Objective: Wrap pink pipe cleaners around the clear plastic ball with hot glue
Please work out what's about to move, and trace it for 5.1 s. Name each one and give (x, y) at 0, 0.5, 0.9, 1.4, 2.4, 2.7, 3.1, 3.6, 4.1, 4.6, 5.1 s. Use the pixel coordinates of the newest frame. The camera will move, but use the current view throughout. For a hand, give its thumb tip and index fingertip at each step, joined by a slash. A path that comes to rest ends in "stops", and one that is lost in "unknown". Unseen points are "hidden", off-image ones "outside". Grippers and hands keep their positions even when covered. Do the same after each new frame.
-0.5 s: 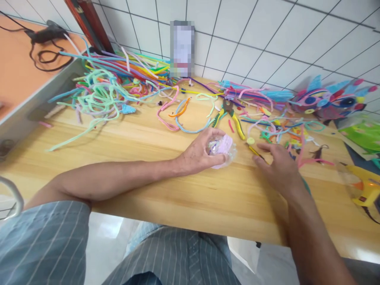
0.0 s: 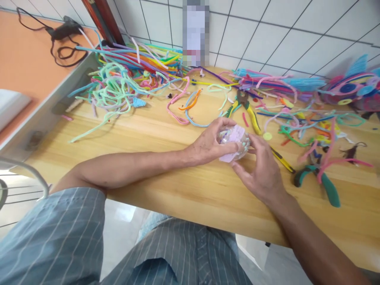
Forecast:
yellow utility knife: (281, 160) (281, 160) (281, 160) (281, 160) (285, 159) (258, 162) (255, 162) (255, 163) (255, 163) (265, 167) (285, 144)
left hand: (242, 148)/(235, 127) (242, 149)/(235, 127) (243, 153)/(237, 129) (242, 157)/(241, 133) stops
right hand: (232, 160)/(248, 132) (231, 161)/(249, 135) (230, 162)/(251, 138) (229, 163)/(252, 142) (274, 160)/(274, 157) (264, 166)/(257, 159) (261, 167)/(255, 159) (261, 168)/(253, 158) (260, 170)/(252, 158) (264, 168)/(259, 159) (277, 149)/(282, 140)

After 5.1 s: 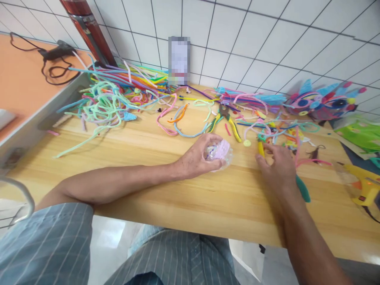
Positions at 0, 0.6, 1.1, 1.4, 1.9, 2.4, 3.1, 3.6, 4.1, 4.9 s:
clear plastic ball with pink wrapping: (218, 153) (218, 152) (217, 153) (218, 154) (219, 154) (219, 154) (219, 155) (219, 156) (220, 162) (217, 156)
left hand: (224, 163)/(222, 142) (224, 158)/(219, 137) (225, 159)/(220, 139) (224, 161)/(221, 140) (224, 162)/(221, 141) (225, 162)/(222, 141) (225, 166)/(223, 142) (223, 172)/(222, 144) (220, 181)/(224, 150) (220, 168)/(220, 143)
right hand: (255, 154)/(259, 146) (218, 167)/(231, 143) (216, 167)/(231, 147) (215, 168)/(231, 147) (215, 168)/(232, 148) (217, 169)/(230, 147) (244, 158)/(253, 171) (243, 170)/(246, 179) unknown

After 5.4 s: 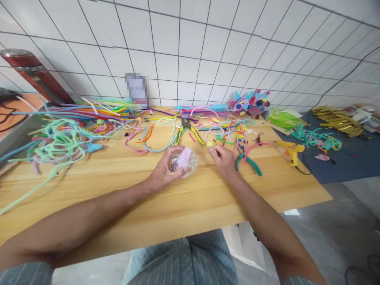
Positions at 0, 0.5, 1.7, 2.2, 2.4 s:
left hand: (187, 168)/(183, 151) (187, 169)/(184, 151) (192, 175)/(189, 151) (194, 177)/(192, 154) (193, 176)/(192, 154)
right hand: (210, 148)/(215, 157) (205, 152)/(214, 160) (202, 159)/(207, 165) stops

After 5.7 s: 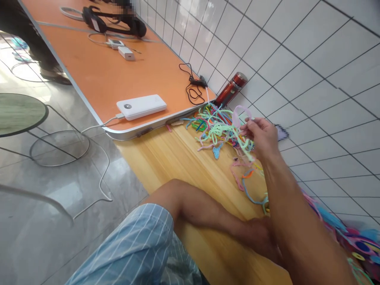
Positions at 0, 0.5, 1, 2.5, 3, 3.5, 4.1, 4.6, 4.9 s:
clear plastic ball with pink wrapping: hidden hidden (285, 243) hidden (266, 235) stops
light pink pipe cleaner: (240, 117) (247, 132) (224, 138) (246, 137) (254, 143) (260, 142) (331, 167) (359, 204) outside
tangle of light green pipe cleaners: (221, 131) (225, 131) (223, 140) (230, 139) (230, 135) (220, 132) (222, 140) stops
right hand: (241, 124)/(239, 126) (242, 140)/(244, 134) (234, 148)/(229, 140) (249, 141)/(250, 138) (255, 144)/(256, 137) (263, 141)/(262, 148) (341, 163)/(327, 165) (367, 212)/(355, 201) outside/(370, 227)

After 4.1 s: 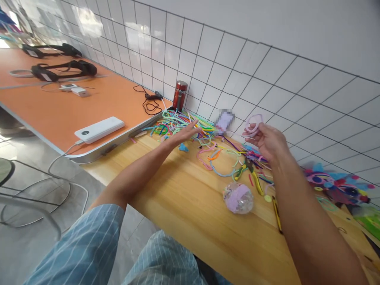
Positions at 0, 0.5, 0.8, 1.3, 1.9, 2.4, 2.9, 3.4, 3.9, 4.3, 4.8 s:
light pink pipe cleaner: (253, 127) (265, 144) (273, 150) (287, 168) (283, 166) (288, 173) (298, 187) (290, 180) (285, 175) (290, 179) (315, 180)
left hand: (199, 130)/(199, 128) (222, 121)/(217, 123) (273, 145)/(266, 145) (282, 162)/(267, 166) (260, 158)/(246, 159) (266, 170)/(253, 172) (280, 170)/(272, 173) (299, 202)/(277, 197) (282, 158)/(274, 162) (276, 157)/(275, 160) (292, 185)/(285, 181)
right hand: (256, 122)/(251, 127) (269, 147)/(263, 143) (273, 159)/(270, 155) (303, 177)/(304, 183) (304, 175)/(301, 176) (318, 177)/(313, 178) (314, 183)/(309, 183) (308, 184)/(315, 178) (329, 181)/(312, 167) (303, 177)/(291, 170) (293, 177)/(290, 171)

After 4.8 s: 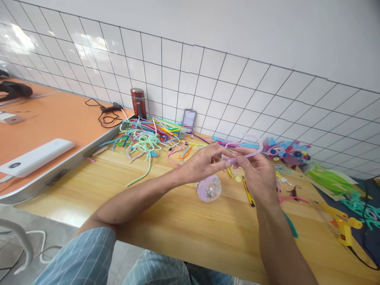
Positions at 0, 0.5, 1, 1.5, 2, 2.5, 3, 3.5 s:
light pink pipe cleaner: (249, 152) (248, 155) (239, 153) (233, 159) (227, 156) (225, 159) (225, 156) (251, 169)
left hand: (233, 161)/(231, 159) (237, 167)/(232, 166) (235, 166)/(228, 167) (225, 159)/(222, 161) (222, 153)/(220, 157) (229, 154)/(223, 160) (226, 156)/(220, 157) (200, 127)/(194, 130)
right hand: (235, 154)/(235, 150) (232, 160)/(232, 150) (233, 161)/(231, 152) (227, 163)/(230, 154) (226, 158)/(227, 152) (227, 158)/(228, 155) (226, 157)/(234, 165) (270, 146)/(277, 156)

